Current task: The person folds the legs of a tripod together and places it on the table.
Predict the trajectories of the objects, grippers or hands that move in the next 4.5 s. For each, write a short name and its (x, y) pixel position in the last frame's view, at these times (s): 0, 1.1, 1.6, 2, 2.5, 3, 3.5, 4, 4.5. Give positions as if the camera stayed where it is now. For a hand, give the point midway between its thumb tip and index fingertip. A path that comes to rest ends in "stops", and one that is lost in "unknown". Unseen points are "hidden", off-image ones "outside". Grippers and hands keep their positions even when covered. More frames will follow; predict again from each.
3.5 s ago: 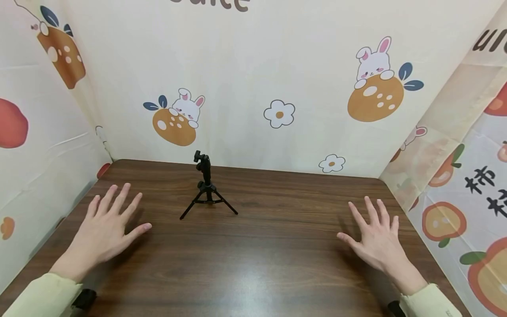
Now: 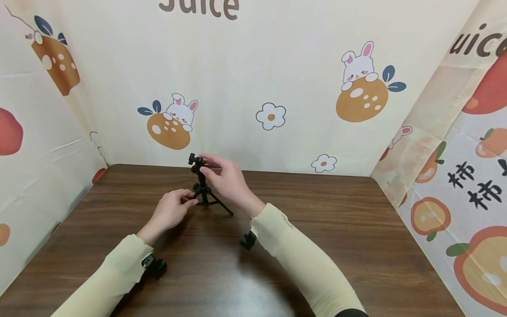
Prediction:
right hand: (198, 161) (197, 161) (198, 161) (208, 171) (211, 202) (210, 211) (212, 211) (213, 205) (212, 207)

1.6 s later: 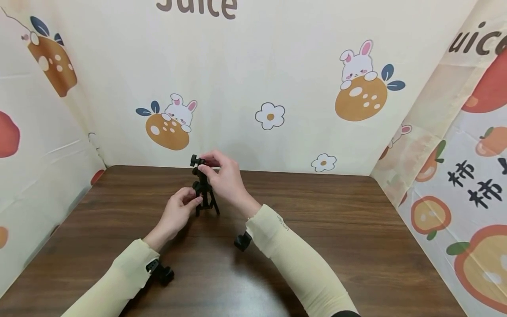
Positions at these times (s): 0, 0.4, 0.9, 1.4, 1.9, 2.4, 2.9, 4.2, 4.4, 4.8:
left hand: (199, 198) (198, 199) (197, 198) (199, 199) (201, 202) (203, 203) (200, 200) (204, 207) stops
right hand: (197, 162) (207, 172) (211, 203) (209, 212) (211, 212) (212, 206) (211, 207) (211, 218) stops

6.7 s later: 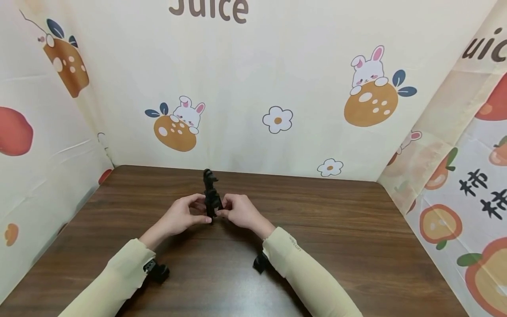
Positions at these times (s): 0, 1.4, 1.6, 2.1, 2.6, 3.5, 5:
right hand: (219, 213) (217, 220) (217, 220) (218, 215) (218, 213) (218, 209) (208, 175)

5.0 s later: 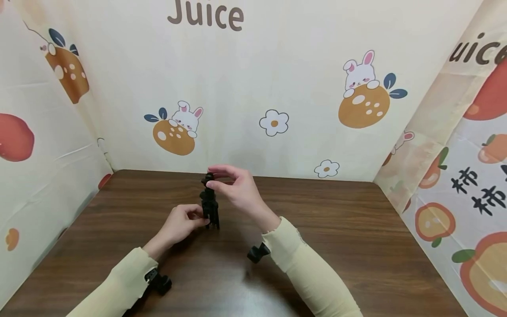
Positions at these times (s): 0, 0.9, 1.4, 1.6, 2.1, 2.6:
small black tripod: (209, 201) (223, 205) (227, 208) (228, 207) (239, 209) (248, 212)
left hand: (208, 221) (201, 217) (204, 214) (206, 212) (215, 209) (225, 211)
right hand: (206, 177) (243, 189) (253, 196) (257, 198) (271, 206) (279, 211)

